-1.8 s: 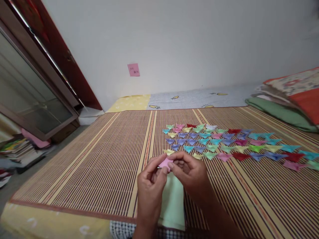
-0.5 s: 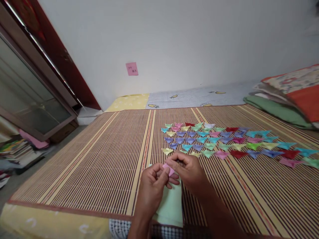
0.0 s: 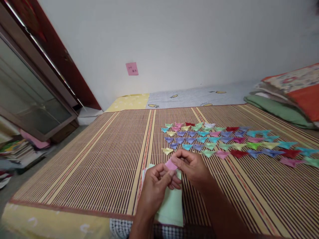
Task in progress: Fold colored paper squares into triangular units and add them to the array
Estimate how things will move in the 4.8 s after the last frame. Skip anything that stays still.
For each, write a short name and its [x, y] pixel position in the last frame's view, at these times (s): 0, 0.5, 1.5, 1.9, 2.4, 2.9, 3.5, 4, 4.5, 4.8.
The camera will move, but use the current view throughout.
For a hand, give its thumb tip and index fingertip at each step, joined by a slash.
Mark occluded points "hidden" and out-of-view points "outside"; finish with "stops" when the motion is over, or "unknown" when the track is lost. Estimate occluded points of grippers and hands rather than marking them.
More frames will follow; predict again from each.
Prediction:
pink folded paper unit: [171, 165] [172, 166] [163, 163] [161, 163] [160, 161] [160, 161] [159, 162] [159, 162] [161, 163] [163, 161]
left hand: [177, 168]/[177, 177] [170, 167]/[170, 163] [164, 167]/[164, 165] [160, 163]/[161, 163] [162, 163]/[160, 159] [160, 162]/[160, 165] [162, 161]/[157, 160] [161, 161]/[161, 166] [161, 162]/[162, 169] [165, 163]/[163, 167]
right hand: [171, 158]/[173, 163] [172, 157]/[173, 164] [167, 166]/[166, 167] [164, 164]/[163, 166] [164, 163]/[163, 167] [163, 161]/[165, 165] [161, 160]/[165, 162] [161, 161]/[162, 166] [163, 164]/[165, 170] [164, 162]/[169, 169]

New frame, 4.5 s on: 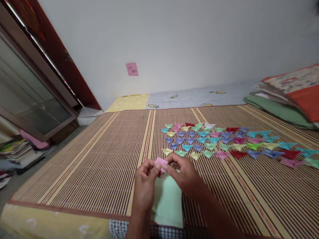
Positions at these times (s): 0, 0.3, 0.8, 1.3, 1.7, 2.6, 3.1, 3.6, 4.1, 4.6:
left hand: [161, 163]/[162, 169] [164, 163]/[163, 168] [165, 164]/[163, 169] [164, 162]/[165, 156] [162, 161]/[165, 159] [162, 165]/[165, 163] [160, 166]/[160, 160] [159, 162]/[158, 162] [161, 162]/[157, 166] [161, 162]/[157, 166]
right hand: [163, 165]/[165, 170] [164, 163]/[169, 170] [164, 164]/[167, 169] [168, 159]/[170, 159] [173, 160]/[168, 160] [171, 166]/[163, 162] [164, 166]/[162, 164] [163, 162]/[163, 166] [161, 161]/[162, 168] [160, 160]/[164, 159]

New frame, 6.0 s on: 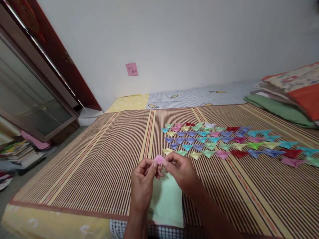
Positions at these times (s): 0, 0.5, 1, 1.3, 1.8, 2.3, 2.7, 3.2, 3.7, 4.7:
pink folded paper unit: [159, 160] [164, 163] [181, 226] outside hidden hidden hidden hidden hidden hidden
left hand: [159, 161]/[160, 168] [164, 165]/[164, 174] [185, 230]/[179, 235] unknown
right hand: [162, 160]/[164, 167] [166, 165]/[166, 171] [184, 231]/outside unknown

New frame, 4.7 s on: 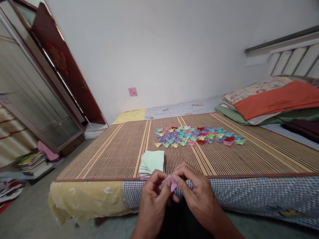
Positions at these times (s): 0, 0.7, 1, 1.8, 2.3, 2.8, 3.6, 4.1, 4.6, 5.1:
pink folded paper unit: [170, 183] [173, 180] [173, 180] [173, 177] [173, 179] [175, 179] [177, 184] [178, 181] [177, 178] [174, 174]
left hand: [173, 176]/[172, 185] [172, 175]/[171, 180] [174, 177]/[174, 181] [171, 178]/[175, 180] [168, 177]/[170, 181] [176, 176]/[175, 180] [174, 178]/[180, 188] [179, 178]/[180, 184] [177, 177]/[181, 182] [170, 178]/[179, 174]
right hand: [176, 175]/[176, 187] [182, 172]/[181, 180] [181, 175]/[178, 180] [180, 176]/[178, 183] [181, 176]/[178, 184] [182, 177]/[179, 185] [183, 178]/[182, 186] [184, 178]/[181, 183] [185, 177]/[180, 181] [182, 177]/[181, 180]

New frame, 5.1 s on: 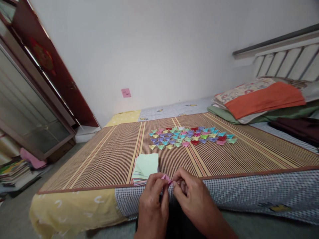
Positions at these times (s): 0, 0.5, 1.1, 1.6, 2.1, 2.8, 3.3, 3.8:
pink folded paper unit: [167, 180] [169, 179] [172, 179] [171, 179] [171, 180] [170, 188] stops
left hand: [164, 185]/[173, 181] [165, 185]/[174, 180] [167, 183]/[175, 183] [167, 179]/[170, 175] [166, 176]/[170, 176] [169, 178]/[173, 178] [168, 177]/[172, 177] [170, 177]/[171, 177]

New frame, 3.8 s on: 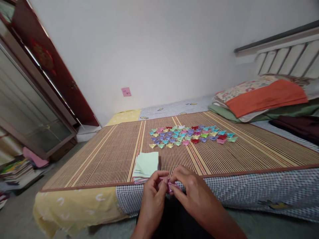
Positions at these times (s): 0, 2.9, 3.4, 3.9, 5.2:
pink folded paper unit: [169, 187] [212, 143] stops
light green paper sheet: [148, 163] [148, 163] [148, 163] [148, 163] [165, 179]
right hand: [174, 183]/[172, 186] [212, 150]/[209, 149] [212, 149]/[210, 148] [171, 165]/[169, 166] [178, 188]/[176, 185]

